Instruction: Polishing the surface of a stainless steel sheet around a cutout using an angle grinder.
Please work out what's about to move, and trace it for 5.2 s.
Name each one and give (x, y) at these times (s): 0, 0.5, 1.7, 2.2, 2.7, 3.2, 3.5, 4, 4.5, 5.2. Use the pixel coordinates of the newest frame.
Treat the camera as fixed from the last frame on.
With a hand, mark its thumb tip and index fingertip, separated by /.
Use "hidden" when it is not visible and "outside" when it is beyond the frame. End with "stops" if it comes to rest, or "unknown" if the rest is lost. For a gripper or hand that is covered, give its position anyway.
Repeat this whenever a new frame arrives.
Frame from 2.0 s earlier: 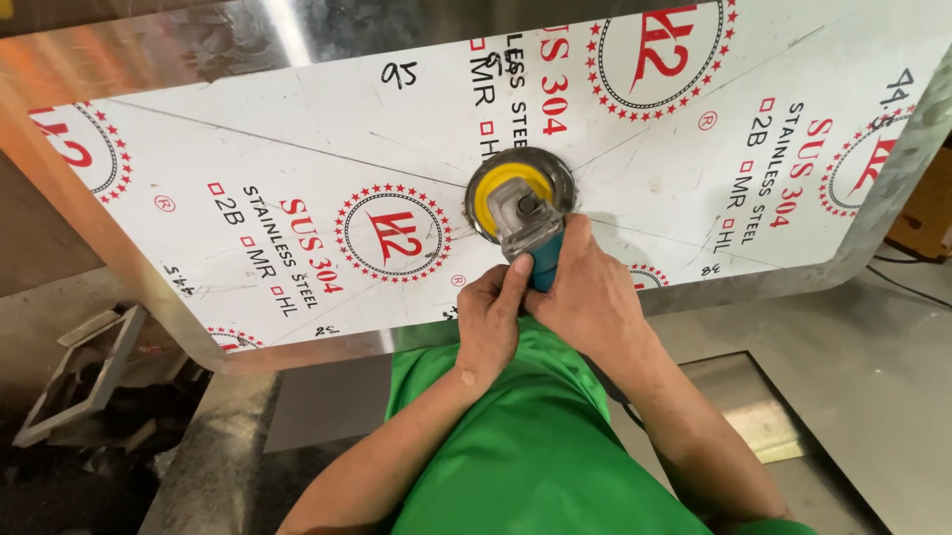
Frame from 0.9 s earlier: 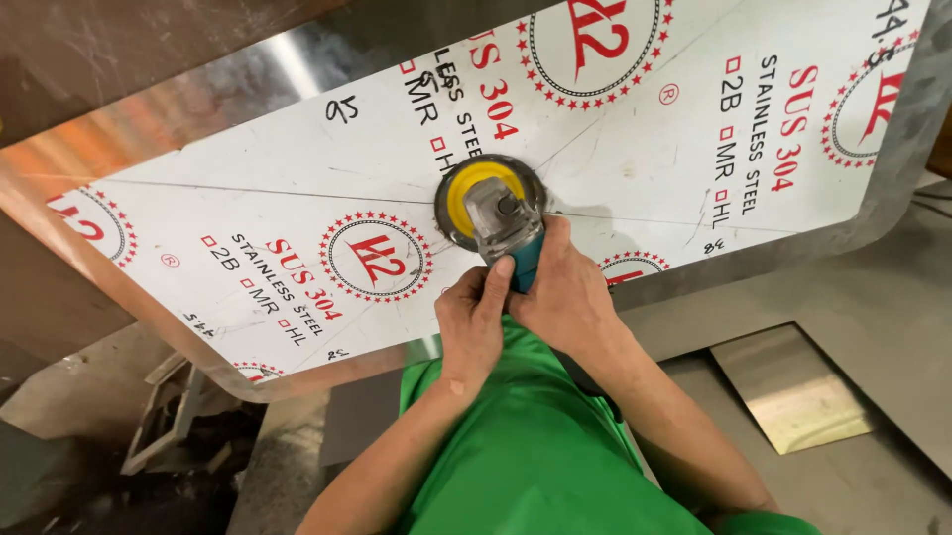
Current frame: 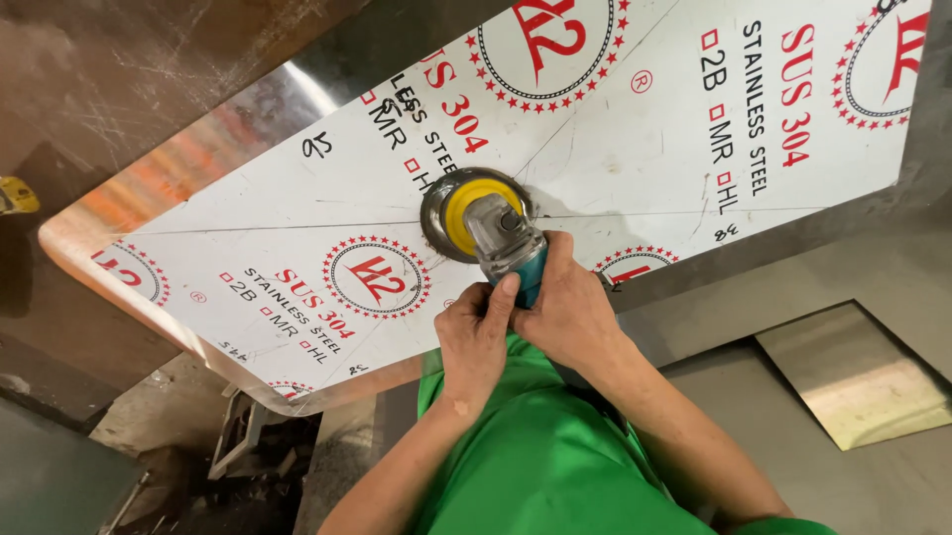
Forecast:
teal angle grinder with yellow disc: (515, 259) (514, 256) (483, 259) (485, 265) (488, 280) (710, 284) (910, 266) outside outside (521, 181)
stainless steel sheet with printed white film and round cutout: (464, 208) (464, 208) (464, 208) (464, 208) (464, 208) (474, 201) (475, 163) (489, 145) (528, 116) (555, 94)
left hand: (510, 278)/(503, 310) (508, 276)/(506, 309) (473, 280)/(491, 314) (472, 288)/(489, 312) (480, 301)/(498, 333) (549, 340)/(546, 338) (546, 302)/(561, 301) (544, 271)/(567, 281) (536, 256)/(560, 263) (535, 236)/(550, 263)
right hand: (511, 298)/(545, 242) (505, 294)/(542, 240) (487, 308)/(513, 238) (483, 308)/(515, 245) (486, 322)/(512, 262) (655, 303)/(745, 249) (822, 278)/outside outside outside (529, 215)/(479, 142)

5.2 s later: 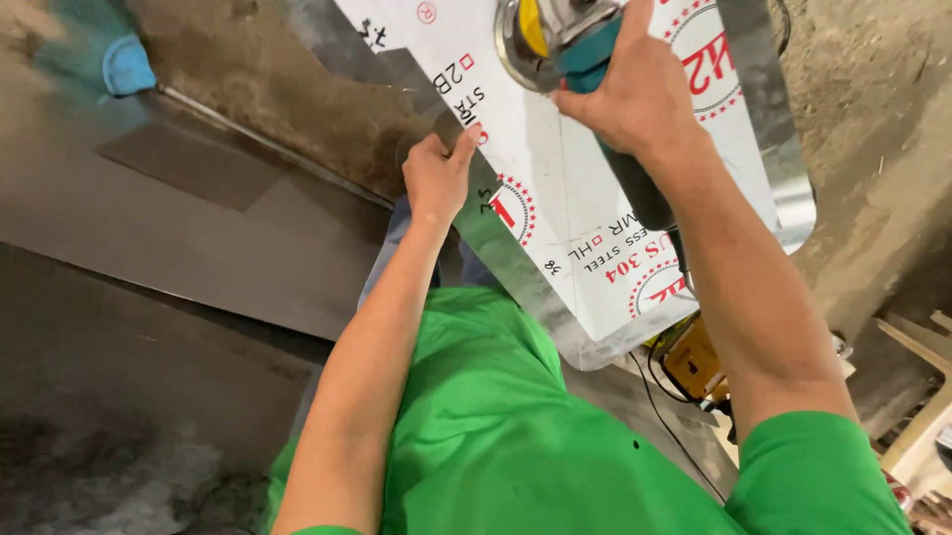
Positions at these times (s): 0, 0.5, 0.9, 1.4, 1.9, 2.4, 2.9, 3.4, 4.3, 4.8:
teal angle grinder with yellow disc: (598, 67) (575, 62) (579, 56) (582, 55) (583, 60) (586, 61) (589, 69) (581, 65) (577, 72) (584, 56)
stainless steel sheet with printed white film and round cutout: (565, 89) (554, 72) (554, 57) (556, 52) (554, 15) stops
left hand: (477, 133)/(446, 168) (480, 126)/(449, 165) (479, 125)/(448, 166) (480, 122)/(450, 161) (452, 120)/(437, 145) (563, 63)/(587, 103) (581, 60)/(594, 100) (571, 64)/(591, 103) (574, 70)/(594, 110) (583, 50)/(588, 99)
right hand: (558, 95)/(629, 10) (549, 97)/(613, 23) (546, 83)/(611, 13) (550, 90)/(616, 25) (561, 99)/(624, 21) (562, 102)/(618, 44) (570, 106)/(618, 43) (563, 103)/(611, 36) (565, 111)/(608, 43) (570, 93)/(610, 21)

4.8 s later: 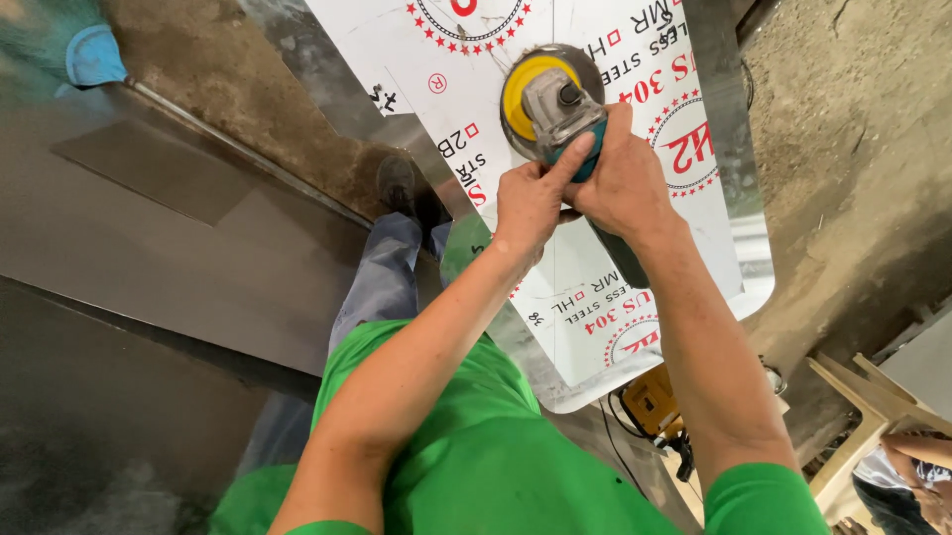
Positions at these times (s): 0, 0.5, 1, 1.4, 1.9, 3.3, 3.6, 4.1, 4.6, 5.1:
left hand: (582, 144)/(579, 182) (579, 135)/(576, 176) (580, 131)/(575, 176) (575, 125)/(575, 174) (576, 125)/(571, 175) (572, 162)/(570, 202) (576, 159)/(570, 198) (574, 164)/(571, 197) stops
right hand: (563, 174)/(606, 120) (561, 170)/(609, 121) (559, 167)/(608, 126) (557, 171)/(609, 121) (563, 168)/(611, 124) (559, 191)/(604, 148) (564, 182)/(604, 143) (561, 187)/(602, 136) (555, 193)/(602, 132) (556, 195)/(604, 134)

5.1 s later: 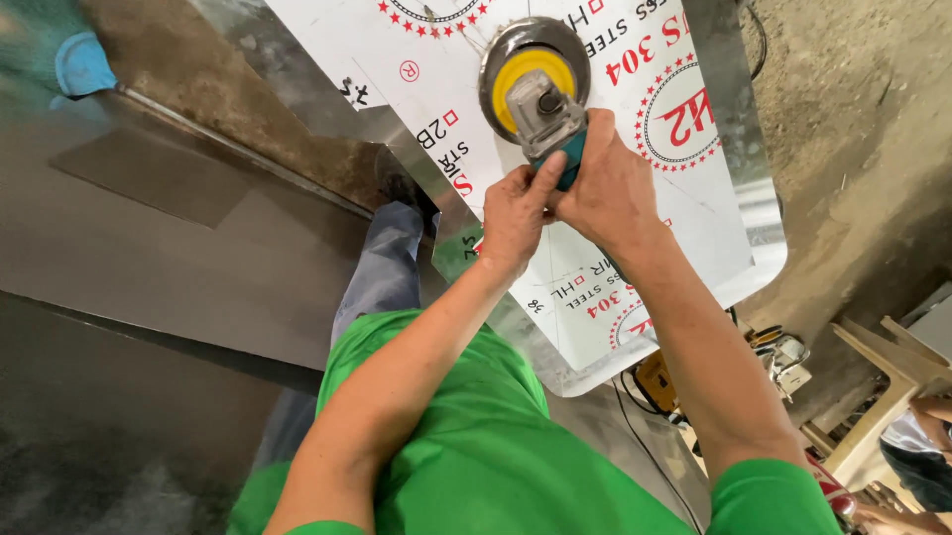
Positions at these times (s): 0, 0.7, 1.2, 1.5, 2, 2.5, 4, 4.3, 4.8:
teal angle grinder with yellow disc: (561, 149) (550, 148) (564, 141) (553, 144) (558, 125) (560, 154) (573, 164) stops
left hand: (557, 162)/(562, 185) (544, 154)/(552, 186) (553, 142)/(561, 175) (545, 153)/(553, 191) (546, 129)/(558, 164) (558, 159)/(561, 199) (571, 172)/(576, 195) (576, 184)/(586, 190) (579, 176)/(582, 184)
right hand: (543, 190)/(592, 125) (545, 182)/(585, 130) (549, 169)/(597, 125) (543, 184)/(584, 131) (555, 159)/(589, 117) (552, 191)/(593, 140) (559, 194)/(605, 136) (571, 200)/(606, 143) (569, 190)/(608, 129)

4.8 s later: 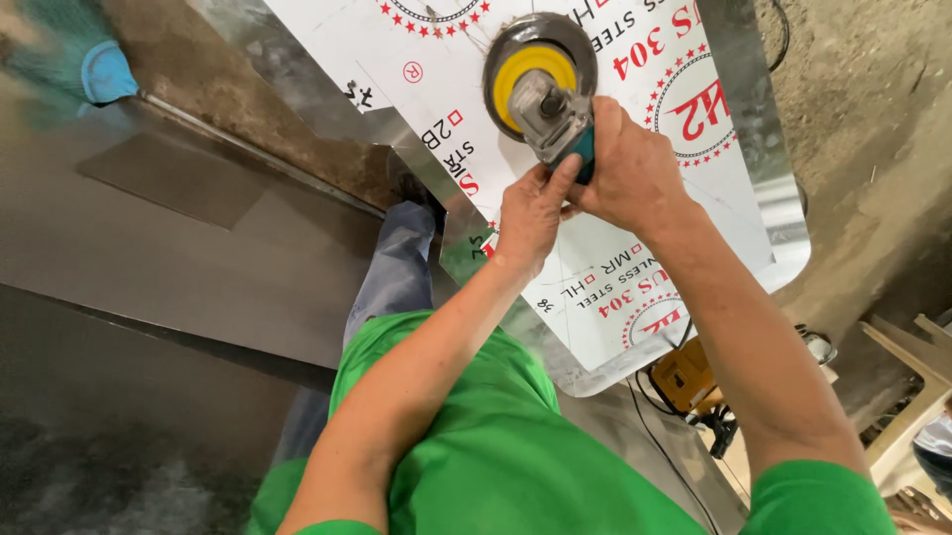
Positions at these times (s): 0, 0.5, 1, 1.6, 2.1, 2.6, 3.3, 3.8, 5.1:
teal angle grinder with yellow disc: (570, 146) (569, 148) (608, 177) (789, 394) (739, 444) (628, 446) (610, 351) (614, 290) (721, 172)
stainless steel sheet with printed white film and round cutout: (541, 89) (541, 89) (541, 89) (543, 93) (519, 82) (544, 92) (523, 113) (498, 90) (499, 62)
left hand: (571, 162)/(578, 170) (572, 170)/(583, 174) (531, 194)/(520, 181) (507, 259)/(512, 265) (522, 252)/(526, 264) (576, 297)/(553, 278) outside outside (143, 98)/(131, 156)
right hand: (564, 176)/(597, 110) (567, 184)/(598, 116) (575, 209)/(634, 135) (806, 390)/(814, 375) (763, 439)/(752, 432) (660, 441)/(650, 426) (605, 345)/(616, 317) (610, 296)/(604, 258) (709, 162)/(720, 128)

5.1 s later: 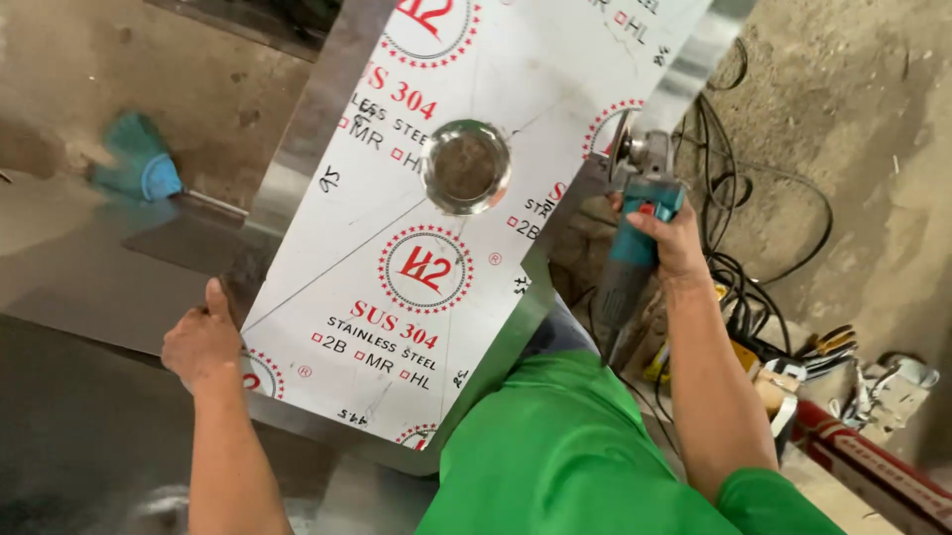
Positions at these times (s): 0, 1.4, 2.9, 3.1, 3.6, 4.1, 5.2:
teal angle grinder with yellow disc: (643, 223) (589, 221) (692, 385) (649, 390) (480, 270) (423, 225) (415, 204)
stainless steel sheet with printed white film and round cutout: (461, 178) (416, 164) (455, 213) (459, 216) (375, 183) (368, 157) (368, 157)
left hand: (216, 285)/(212, 325) (279, 334)/(301, 377) (462, 342)/(471, 328) (373, 322)/(397, 320) (457, 306)/(446, 328) (424, 244)/(405, 268) (409, 206)/(400, 242)
right hand: (627, 220)/(632, 189) (574, 240)/(569, 195) (687, 388)/(681, 350) (634, 391)/(638, 351) (454, 288)/(491, 241) (410, 246)/(456, 227) (404, 235)/(440, 200)

